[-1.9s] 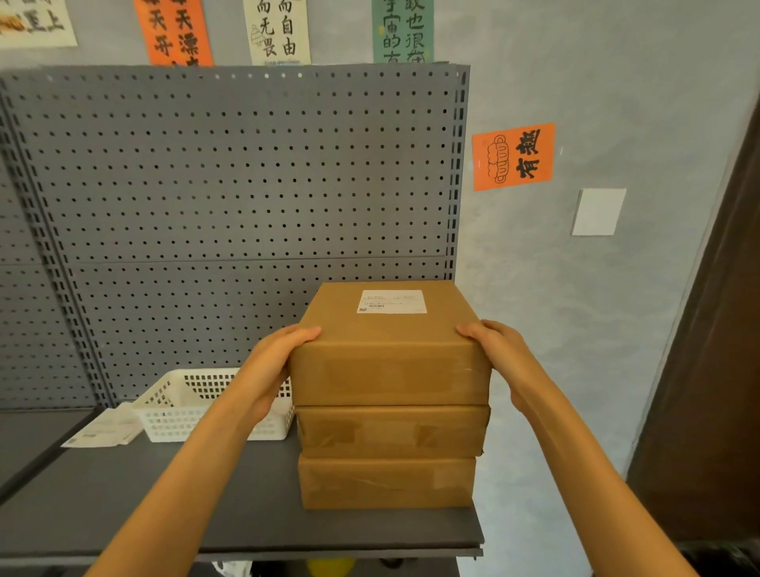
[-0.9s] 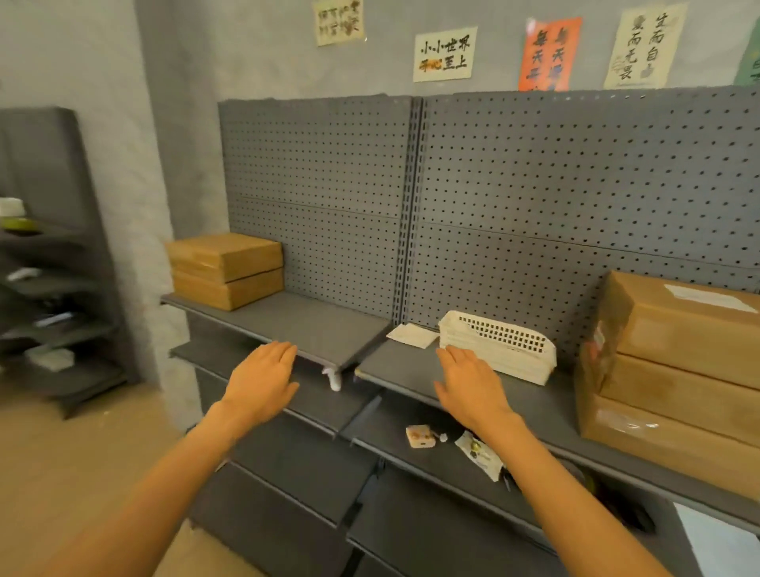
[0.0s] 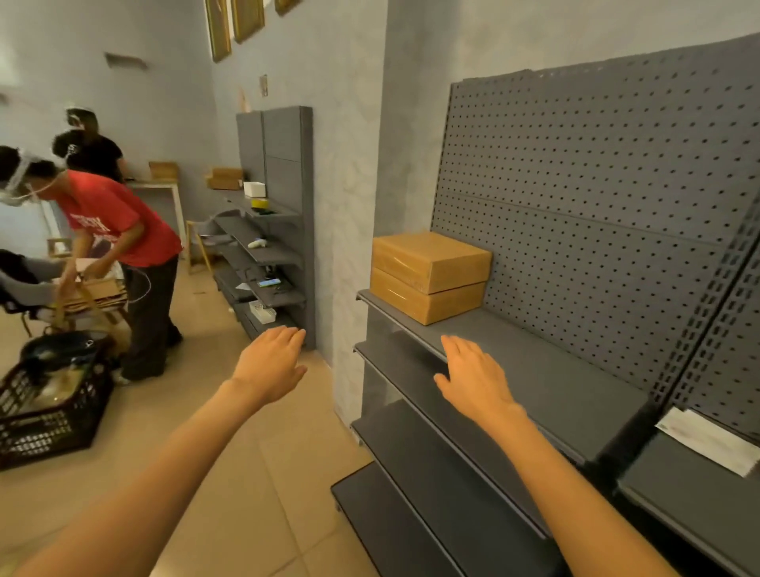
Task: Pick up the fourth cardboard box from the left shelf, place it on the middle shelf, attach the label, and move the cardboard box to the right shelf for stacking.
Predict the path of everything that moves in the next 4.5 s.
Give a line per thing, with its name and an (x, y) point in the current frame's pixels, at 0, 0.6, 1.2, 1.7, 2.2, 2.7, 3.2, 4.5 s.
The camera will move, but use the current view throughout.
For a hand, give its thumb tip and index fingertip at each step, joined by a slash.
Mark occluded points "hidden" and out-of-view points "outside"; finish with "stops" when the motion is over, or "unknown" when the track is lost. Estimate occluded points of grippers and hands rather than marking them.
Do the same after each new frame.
brown cardboard box with taped edge: (430, 259) (430, 259) (430, 259) (430, 259) (432, 268) (429, 265) (431, 247) (550, 325)
left hand: (310, 360)/(305, 320) (281, 294)/(281, 269) (317, 262)/(321, 244) (370, 227)/(374, 213) (403, 231)/(406, 244) (402, 238)/(402, 247) (398, 231)/(407, 237) (504, 301)/(518, 307)
right hand: (435, 367)/(444, 328) (370, 297)/(380, 276) (369, 265)/(382, 248) (427, 226)/(443, 209) (439, 250)/(469, 253) (438, 254)/(439, 267) (428, 250)/(448, 257) (566, 354)/(613, 382)

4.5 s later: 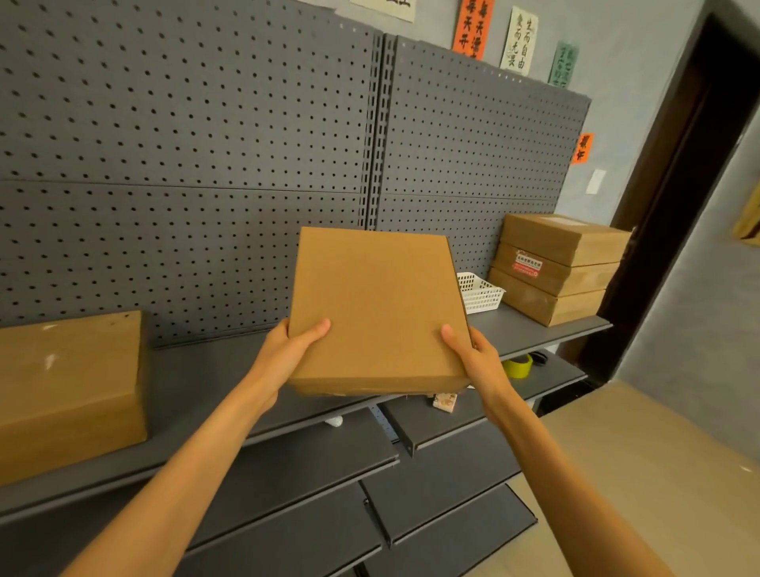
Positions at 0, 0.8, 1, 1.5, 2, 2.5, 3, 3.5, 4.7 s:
brown cardboard box with taped edge: (376, 310) (340, 326) (344, 331) stops
white printed shipping label: (399, 316) (399, 316) (399, 316) (399, 316) (399, 316) (395, 318) (400, 295) (380, 268) (369, 274)
left hand: (329, 317)/(315, 314) (304, 315)/(288, 325) (308, 320)/(293, 332) (304, 322)/(283, 334) (361, 302)/(351, 289) (364, 300)/(357, 291) (364, 299)/(357, 291) (355, 289)/(358, 288) (353, 285)/(356, 289)
right hand: (443, 325)/(449, 321) (383, 316)/(393, 322) (381, 317)/(390, 326) (378, 316)/(381, 324) (409, 308)/(412, 318) (412, 319)/(418, 323) (420, 295)/(418, 303) (401, 273)/(399, 277) (386, 281)/(385, 285)

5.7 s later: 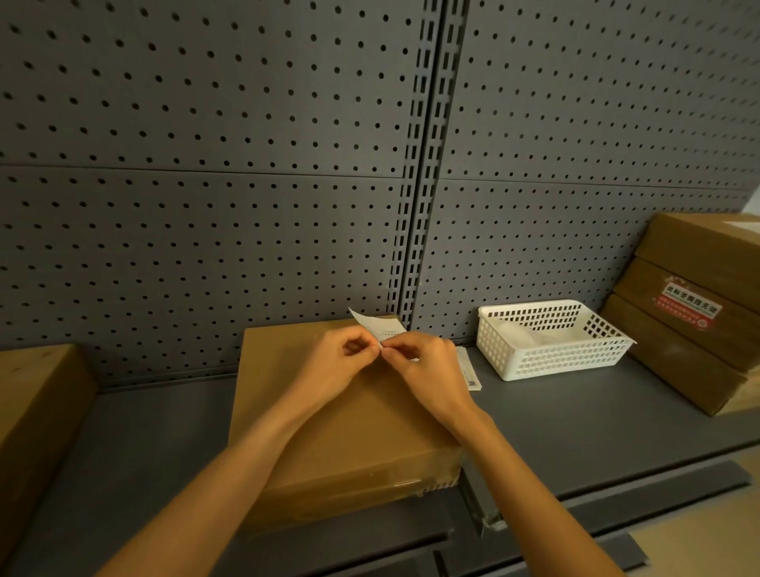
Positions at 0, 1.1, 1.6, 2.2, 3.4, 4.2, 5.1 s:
white printed shipping label: (379, 326) (402, 333) (404, 339) (407, 351) (564, 303) (510, 332) (397, 321)
white label backing paper: hidden (443, 329) (476, 335) (516, 341) (553, 375) (549, 354) hidden
left hand: (380, 349)/(384, 350) (366, 344)/(370, 353) (358, 343)/(364, 351) (357, 344)/(362, 351) (547, 288)/(546, 299) (512, 297)/(506, 308) (368, 314)/(373, 324)
right hand: (382, 347)/(376, 342) (472, 334)/(465, 335) (521, 342)/(513, 339) (568, 353)/(557, 350) (586, 382)/(584, 392) (579, 355)/(573, 362) (426, 341)/(420, 330)

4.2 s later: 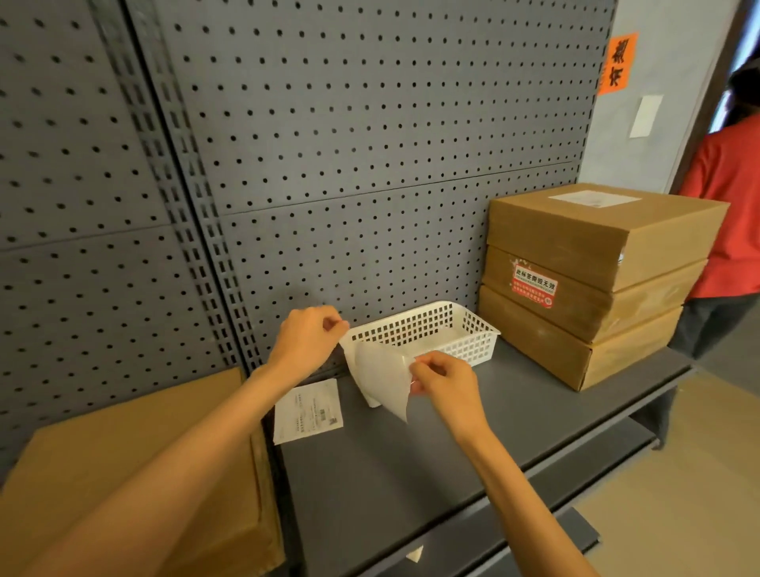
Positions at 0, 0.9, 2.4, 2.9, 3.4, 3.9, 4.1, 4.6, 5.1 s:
white printed shipping label: (354, 357) (144, 399) (77, 463) (81, 464) (82, 466) (92, 466) (92, 467) (109, 462) (91, 472)
left hand: (345, 320)/(343, 333) (144, 387)/(160, 396) (92, 476)/(78, 466) (103, 485)/(82, 468) (96, 477)/(67, 442) (95, 475)/(111, 428) (99, 474)/(115, 428) (118, 456)/(126, 416) (103, 454)/(106, 411)
right hand: (416, 369)/(409, 378) (205, 405)/(203, 393) (165, 454)/(181, 458) (165, 454)/(181, 458) (169, 442)/(183, 458) (168, 439)/(180, 455) (171, 439)/(178, 457) (172, 439)/(186, 455) (155, 438)/(179, 413)

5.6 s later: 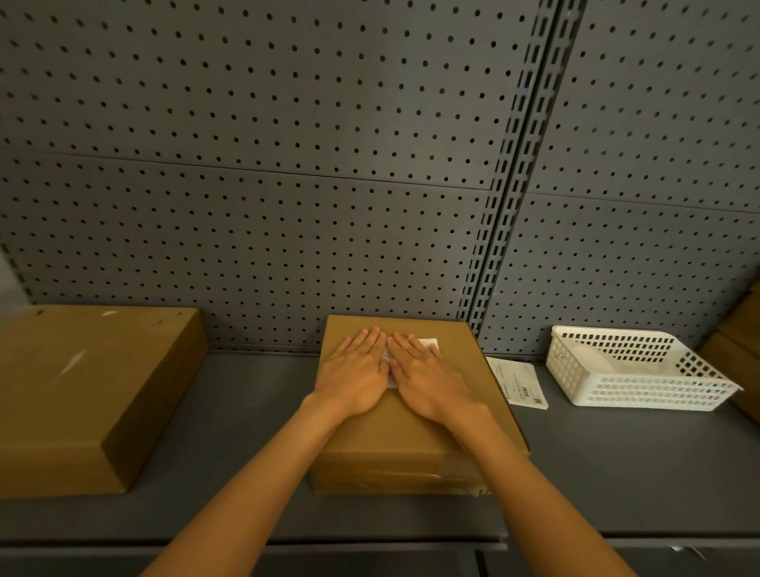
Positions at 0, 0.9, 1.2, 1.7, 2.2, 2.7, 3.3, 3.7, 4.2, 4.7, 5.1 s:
left hand: (384, 351)/(384, 325) (389, 354)/(385, 326) (401, 344)/(399, 317) (407, 382)/(416, 350) (395, 371)/(398, 340) (424, 370)/(423, 336) (399, 365)/(394, 332) (391, 360)/(385, 331) (385, 375)/(384, 338) (347, 371)/(307, 365) (359, 383)/(359, 396)
right hand: (389, 356)/(387, 332) (444, 355)/(442, 333) (444, 355)/(443, 333) (442, 357)/(441, 333) (420, 370)/(415, 342) (443, 374)/(437, 346) (431, 363)/(427, 336) (428, 361)/(434, 333) (428, 361)/(437, 335) (487, 385)/(504, 378) (488, 401)/(480, 405)

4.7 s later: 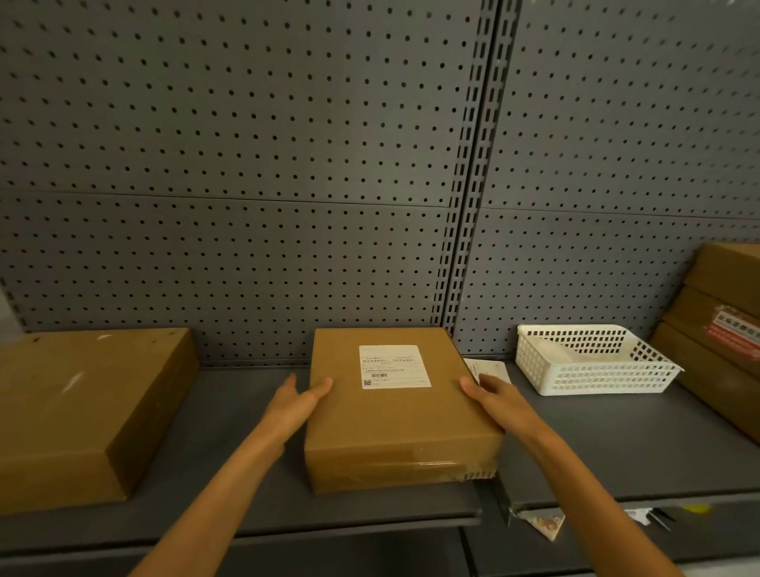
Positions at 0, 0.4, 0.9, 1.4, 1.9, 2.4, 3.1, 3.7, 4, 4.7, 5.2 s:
brown cardboard box with taped edge: (397, 404) (394, 408) (448, 335) (660, 372) outside hidden hidden outside outside outside outside
white printed shipping label: (394, 366) (394, 366) (459, 304) (679, 343) outside hidden hidden outside outside outside outside
left hand: (330, 374)/(294, 373) (341, 382)/(343, 396) (384, 329)/(386, 325) (570, 356)/(555, 344) outside unknown
right hand: (456, 378)/(475, 373) (457, 391)/(453, 397) (535, 365)/(535, 349) outside outside unknown

